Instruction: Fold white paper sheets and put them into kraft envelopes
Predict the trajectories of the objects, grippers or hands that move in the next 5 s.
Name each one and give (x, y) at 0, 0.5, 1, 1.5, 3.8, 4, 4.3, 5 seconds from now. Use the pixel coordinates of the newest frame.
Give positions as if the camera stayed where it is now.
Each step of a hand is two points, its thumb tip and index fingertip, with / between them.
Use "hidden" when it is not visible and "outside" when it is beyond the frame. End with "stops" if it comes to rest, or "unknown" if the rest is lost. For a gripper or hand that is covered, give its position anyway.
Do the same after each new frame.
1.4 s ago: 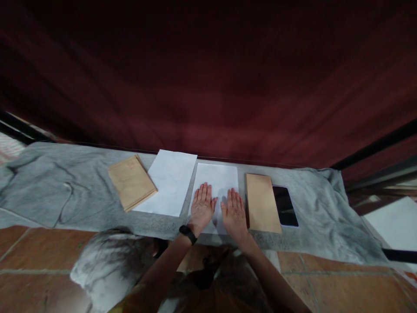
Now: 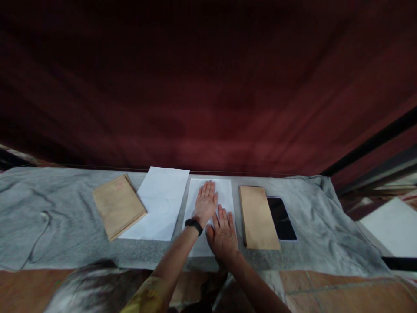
left hand: (215, 195)/(214, 185) (207, 187)/(204, 178) (206, 234)/(204, 217) (197, 237)/(192, 219) (207, 246)/(205, 226) (207, 246)/(205, 227) (207, 246)/(205, 226) (206, 242)/(205, 224)
right hand: (210, 227)/(213, 213) (209, 227)/(213, 211) (212, 227)/(213, 211) (219, 241)/(228, 223) unknown

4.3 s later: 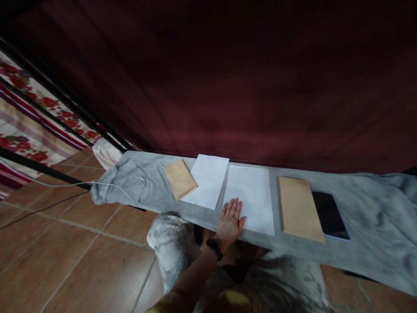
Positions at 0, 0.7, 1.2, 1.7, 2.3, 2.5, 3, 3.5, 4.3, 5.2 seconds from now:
white paper sheet: (250, 197) (250, 197) (250, 197) (250, 197) (250, 197) (250, 197) (250, 197) (250, 197) (242, 200) (241, 201)
left hand: (243, 218)/(241, 203) (242, 215)/(242, 201) (257, 191)/(257, 182) (257, 181)/(257, 171) (242, 197)/(240, 184) (240, 198)/(237, 186) (232, 221)/(235, 209) (222, 219)/(236, 213) (214, 218)/(221, 205) (216, 216)/(223, 212)

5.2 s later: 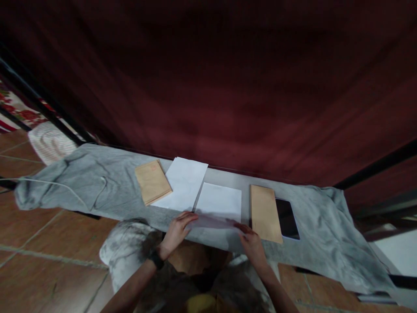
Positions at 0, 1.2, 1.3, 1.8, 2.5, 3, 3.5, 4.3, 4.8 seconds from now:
left hand: (191, 224)/(199, 219) (201, 213)/(205, 203) (207, 212)/(210, 202) (216, 210)/(215, 198) (214, 204)/(217, 194) (213, 203)/(210, 192) (216, 214)/(217, 202) (206, 222)/(204, 209) (202, 212)/(200, 206)
right hand: (241, 233)/(234, 225) (227, 214)/(226, 204) (225, 212)/(224, 202) (228, 206)/(232, 196) (218, 203)/(220, 194) (225, 205)/(233, 195) (226, 205)/(233, 195) (226, 219)/(234, 206) (226, 219)/(234, 207)

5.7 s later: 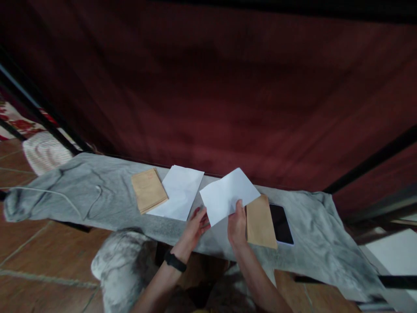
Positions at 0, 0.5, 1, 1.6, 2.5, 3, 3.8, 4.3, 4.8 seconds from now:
white paper sheet: (228, 196) (220, 215) stops
left hand: (207, 209)/(205, 208) (203, 214)/(202, 198) (215, 215)/(216, 203) (217, 212)/(217, 202) (219, 213)/(219, 203) (212, 211)/(210, 199) (211, 214)/(206, 201) (214, 220)/(214, 206) (210, 226)/(206, 211)
right hand: (241, 201)/(235, 194) (230, 239)/(222, 240) (218, 210)/(217, 202) (224, 213)/(227, 202) (229, 202)/(225, 198) (222, 215)/(227, 204) (224, 218)/(233, 206) (222, 222)/(226, 209) (222, 229)/(230, 215)

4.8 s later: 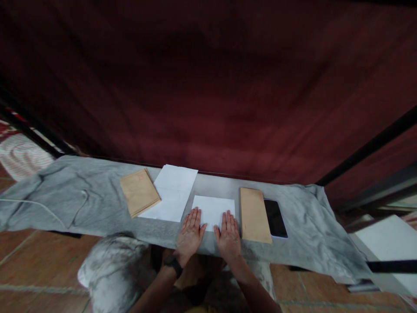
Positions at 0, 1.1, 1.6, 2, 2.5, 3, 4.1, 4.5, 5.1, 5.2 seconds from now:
white paper sheet: (212, 214) (212, 214) (212, 214) (212, 214) (215, 209) (220, 207) (215, 213) stops
left hand: (204, 225)/(200, 211) (210, 213)/(210, 202) (203, 212)/(198, 201) (197, 212)/(195, 207) (204, 205)/(202, 206) (208, 218)/(205, 209) (215, 231)/(218, 218) (214, 231)/(218, 217) (214, 212)/(216, 201) (213, 212)/(215, 201)
right hand: (217, 227)/(225, 213) (216, 210)/(217, 201) (216, 209)/(223, 199) (216, 209)/(223, 200) (206, 222)/(211, 207) (228, 211)/(224, 209) (219, 226)/(222, 213) (217, 222)/(215, 211) (219, 218)/(219, 207) (218, 216)/(219, 205)

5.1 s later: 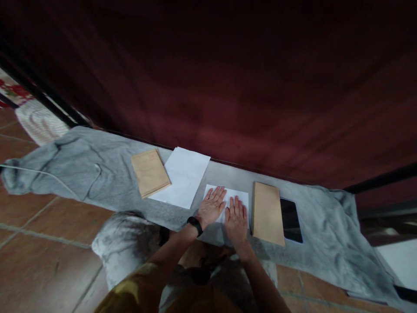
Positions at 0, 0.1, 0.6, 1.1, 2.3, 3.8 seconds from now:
left hand: (224, 204)/(228, 192) (224, 204)/(227, 192) (220, 202)/(222, 190) (226, 206)/(230, 195) (219, 207)/(218, 192) (225, 201)/(227, 189)
right hand: (229, 211)/(231, 199) (228, 209)/(230, 197) (231, 203)/(236, 192) (230, 203)/(236, 193) (231, 204)/(238, 193) (232, 207)/(235, 196)

